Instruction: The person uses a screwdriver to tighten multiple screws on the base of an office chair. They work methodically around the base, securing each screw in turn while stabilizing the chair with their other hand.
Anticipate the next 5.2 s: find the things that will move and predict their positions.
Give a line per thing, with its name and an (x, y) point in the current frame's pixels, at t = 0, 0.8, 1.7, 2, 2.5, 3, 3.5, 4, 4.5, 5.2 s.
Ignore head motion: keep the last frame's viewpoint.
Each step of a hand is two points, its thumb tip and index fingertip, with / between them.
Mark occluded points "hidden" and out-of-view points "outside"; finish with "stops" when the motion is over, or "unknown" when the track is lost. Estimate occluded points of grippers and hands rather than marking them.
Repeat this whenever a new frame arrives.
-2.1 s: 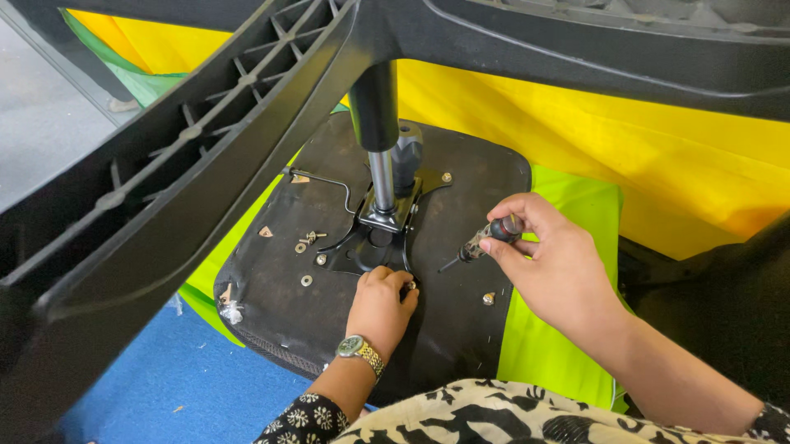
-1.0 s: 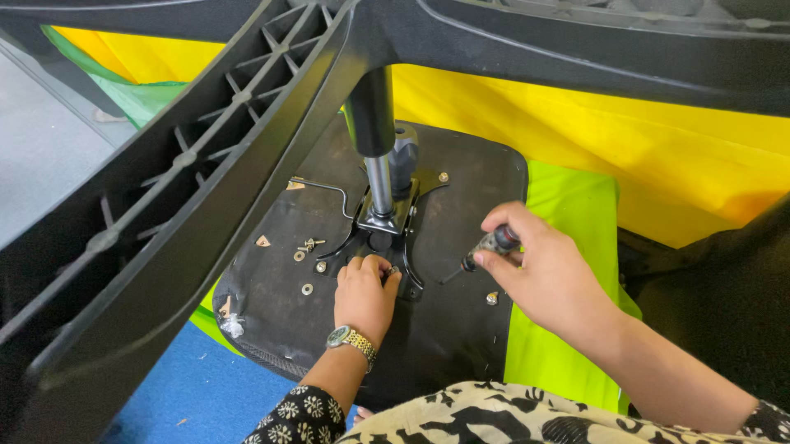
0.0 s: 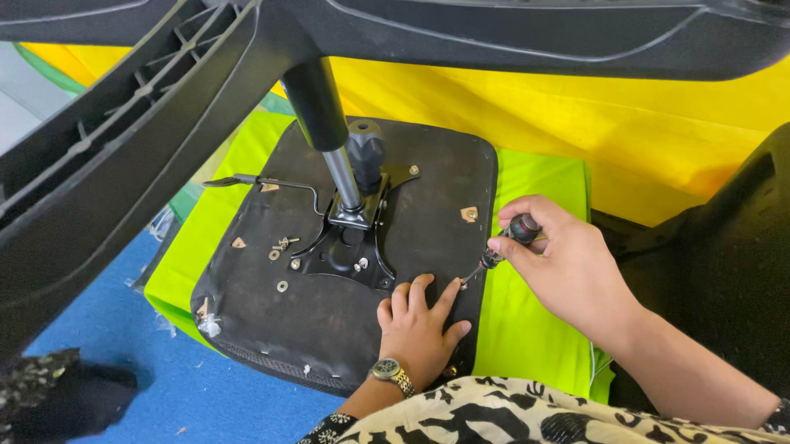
black-capped screwdriver: (504, 244) (502, 254) (501, 255) (495, 257) (503, 248) (499, 253) (500, 250) (490, 253) (493, 253) (497, 250)
right hand: (495, 244)/(505, 223) (493, 257)/(501, 234) (493, 256)/(501, 233) (487, 260)/(489, 240) (495, 251)/(510, 222) (493, 249)/(491, 227) (498, 233)/(522, 215) (489, 258)/(488, 233) (498, 255)/(487, 231) (490, 256)/(497, 224)

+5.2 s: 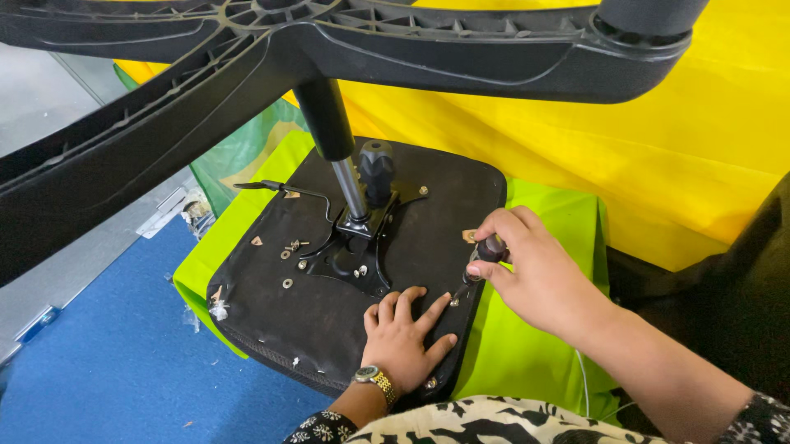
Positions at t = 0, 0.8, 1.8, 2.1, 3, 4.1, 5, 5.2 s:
right hand: (471, 268)/(480, 239) (476, 269)/(470, 255) (472, 266)/(464, 232) (480, 270)/(452, 228) (463, 266)/(446, 240) (464, 264)/(468, 235) (459, 258)/(451, 225) (468, 255)/(453, 231)

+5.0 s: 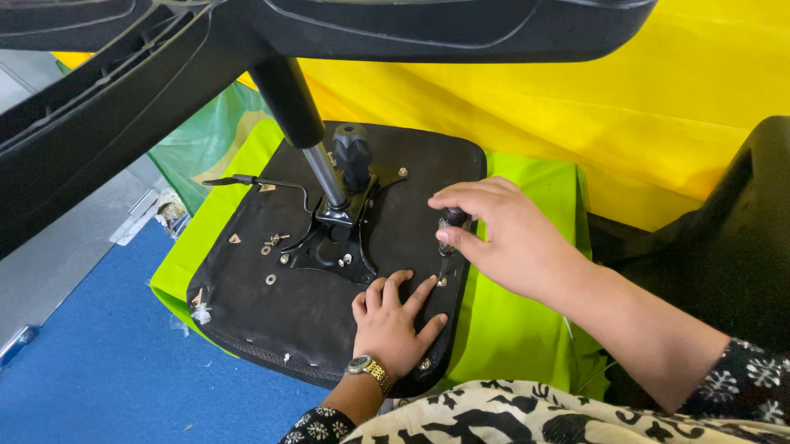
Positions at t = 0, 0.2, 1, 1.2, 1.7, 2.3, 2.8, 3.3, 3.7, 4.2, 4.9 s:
right hand: (442, 237)/(431, 204) (451, 233)/(434, 210) (448, 236)/(438, 225) (458, 238)/(432, 215) (452, 234)/(444, 207) (458, 230)/(430, 200) (459, 230)/(431, 202) (448, 236)/(431, 201) (451, 234)/(428, 211) (448, 229)/(434, 200) (441, 250)/(433, 227)

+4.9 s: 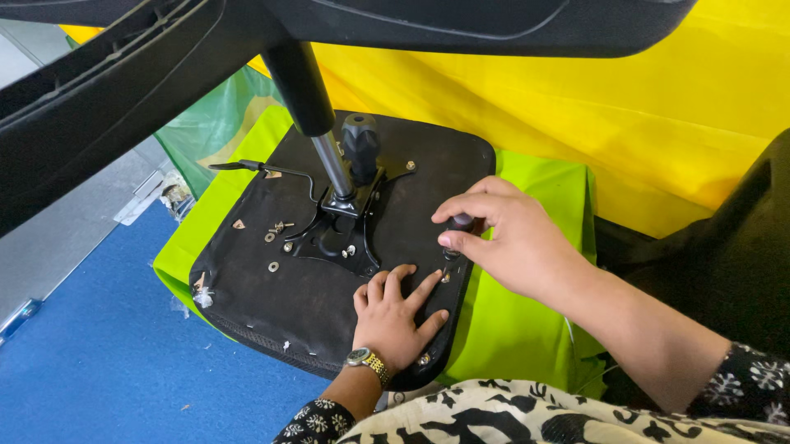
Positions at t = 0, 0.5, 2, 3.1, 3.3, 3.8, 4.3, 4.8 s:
right hand: (448, 244)/(442, 221) (459, 234)/(428, 206) (455, 236)/(445, 210) (463, 223)/(439, 185) (454, 228)/(441, 193) (457, 226)/(448, 184) (460, 221)/(443, 185) (465, 220)/(444, 187)

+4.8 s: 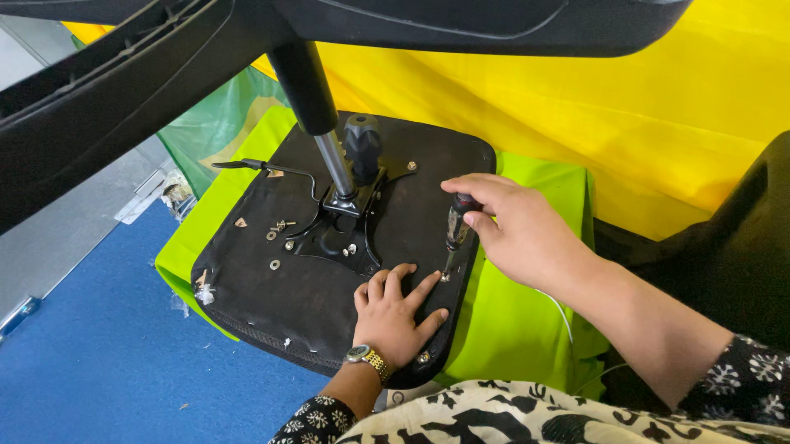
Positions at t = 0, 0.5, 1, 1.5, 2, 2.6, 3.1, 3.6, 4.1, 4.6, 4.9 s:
silver screw: (444, 276) (448, 278) (444, 275) (436, 270) (430, 268) (427, 269) (428, 269) (432, 271) stops
right hand: (466, 220)/(446, 186) (470, 219)/(448, 183) (466, 225)/(440, 188) (460, 227)/(441, 190) (464, 226)/(446, 193) (464, 226)/(442, 188) (451, 224)/(442, 193) (448, 222)/(445, 201) (439, 229)/(436, 194) (445, 232)/(440, 186) (464, 223)/(449, 189)

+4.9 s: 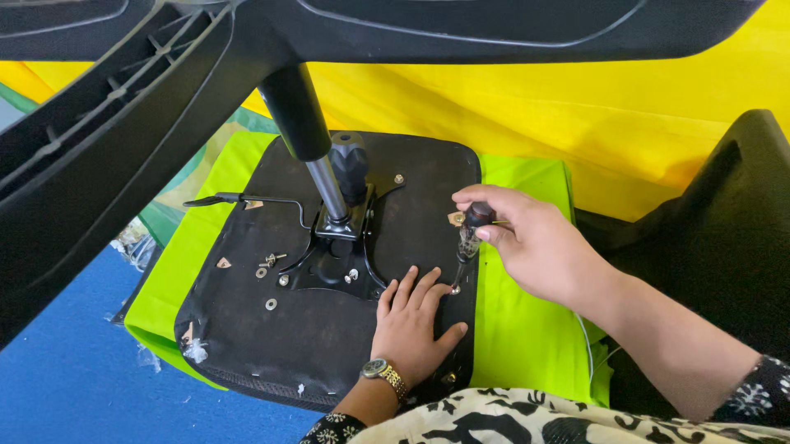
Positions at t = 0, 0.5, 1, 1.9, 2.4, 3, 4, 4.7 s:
right hand: (481, 235)/(459, 201) (478, 232)/(453, 202) (473, 235)/(464, 213) (477, 236)/(466, 215) (476, 236)/(467, 216) (477, 231)/(469, 210) (470, 253)/(449, 236) (463, 244)/(448, 200)

